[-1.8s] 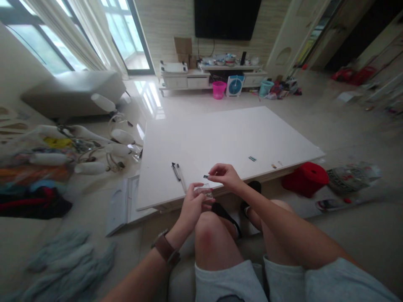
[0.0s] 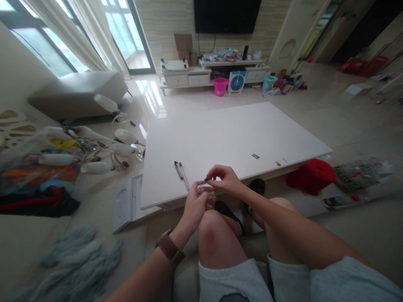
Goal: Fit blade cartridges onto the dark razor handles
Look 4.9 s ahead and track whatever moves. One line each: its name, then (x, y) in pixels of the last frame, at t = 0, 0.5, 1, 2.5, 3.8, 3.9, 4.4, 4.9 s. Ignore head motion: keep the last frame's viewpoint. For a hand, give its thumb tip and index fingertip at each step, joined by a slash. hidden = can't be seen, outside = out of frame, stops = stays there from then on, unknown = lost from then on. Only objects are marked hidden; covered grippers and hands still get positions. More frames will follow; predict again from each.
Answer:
small dark battery: (208, 180) (206, 186) (208, 190) (211, 191) (209, 188) stops
small dark battery: (255, 157) (255, 157) (255, 157) hidden (253, 159) (253, 160) (251, 162) (243, 159)
left hand: (211, 194)/(207, 183) (212, 192)/(208, 184) (209, 186)/(207, 188) (213, 187)/(209, 188) (210, 188)/(207, 187) (210, 188)/(207, 187) (207, 186)/(207, 185) (206, 186)/(206, 184)
right hand: (206, 182)/(208, 179) (207, 187)/(204, 186) (211, 175)/(208, 175) (232, 154)/(229, 155) (253, 163)/(250, 159) (253, 164)/(249, 161) (252, 167)/(249, 163) (245, 163)/(241, 162)

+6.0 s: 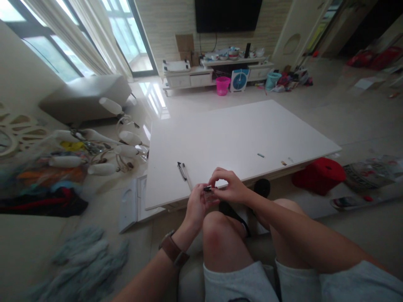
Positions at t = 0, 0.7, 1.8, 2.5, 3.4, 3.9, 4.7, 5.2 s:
clear plastic battery holder: (209, 195) (211, 194) (210, 194) (210, 192) (210, 194) (209, 192) (202, 187) (202, 187)
small dark battery: (261, 155) (261, 155) (261, 155) (261, 155) (255, 160) (251, 158) (197, 191) (203, 192)
left hand: (204, 183)/(209, 187) (208, 187)/(208, 184) (214, 191)/(211, 185) (213, 191)/(210, 186) (212, 192)/(211, 187) (211, 191)/(206, 186) (200, 185)/(198, 177) (202, 186)/(199, 177)
right hand: (214, 189)/(210, 189) (213, 181)/(210, 182) (212, 181)/(209, 182) (236, 159)/(234, 155) (256, 163)/(254, 160) (253, 162)/(250, 159) (208, 191)/(205, 194) (209, 193)/(204, 195)

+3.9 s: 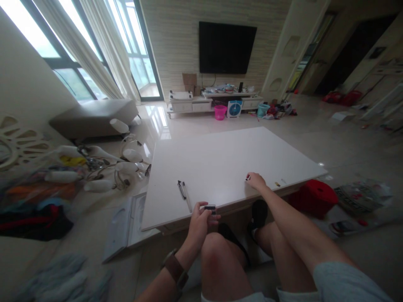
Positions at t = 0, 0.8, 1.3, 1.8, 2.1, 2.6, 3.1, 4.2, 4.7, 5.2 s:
clear plastic battery holder: (210, 211) (203, 205) (203, 205) (207, 205) (208, 206) (208, 207) (207, 210) (206, 198) stops
small dark battery: (211, 212) hidden hidden (207, 205) (208, 207) (208, 207) (207, 210) (205, 197) stops
small dark battery: (210, 207) (204, 200) (205, 200) (206, 201) (208, 202) (208, 203) (208, 207) (206, 193) stops
small dark battery: (247, 178) (204, 206) (208, 207) (213, 207) (214, 208) (214, 209) (209, 211) (209, 200) stops
left hand: (211, 209)/(207, 204) (202, 203)/(200, 195) (203, 204)/(201, 195) (209, 208)/(203, 198) (211, 210)/(205, 199) (211, 208)/(206, 199) (207, 204)/(209, 203) (208, 201)/(204, 201) stops
right hand: (249, 182)/(247, 179) (209, 209)/(206, 211) (210, 211)/(206, 213) (217, 198)/(212, 197) (215, 199)/(211, 199) (215, 202)/(209, 203) (213, 208)/(206, 208) (208, 207)/(207, 192) stops

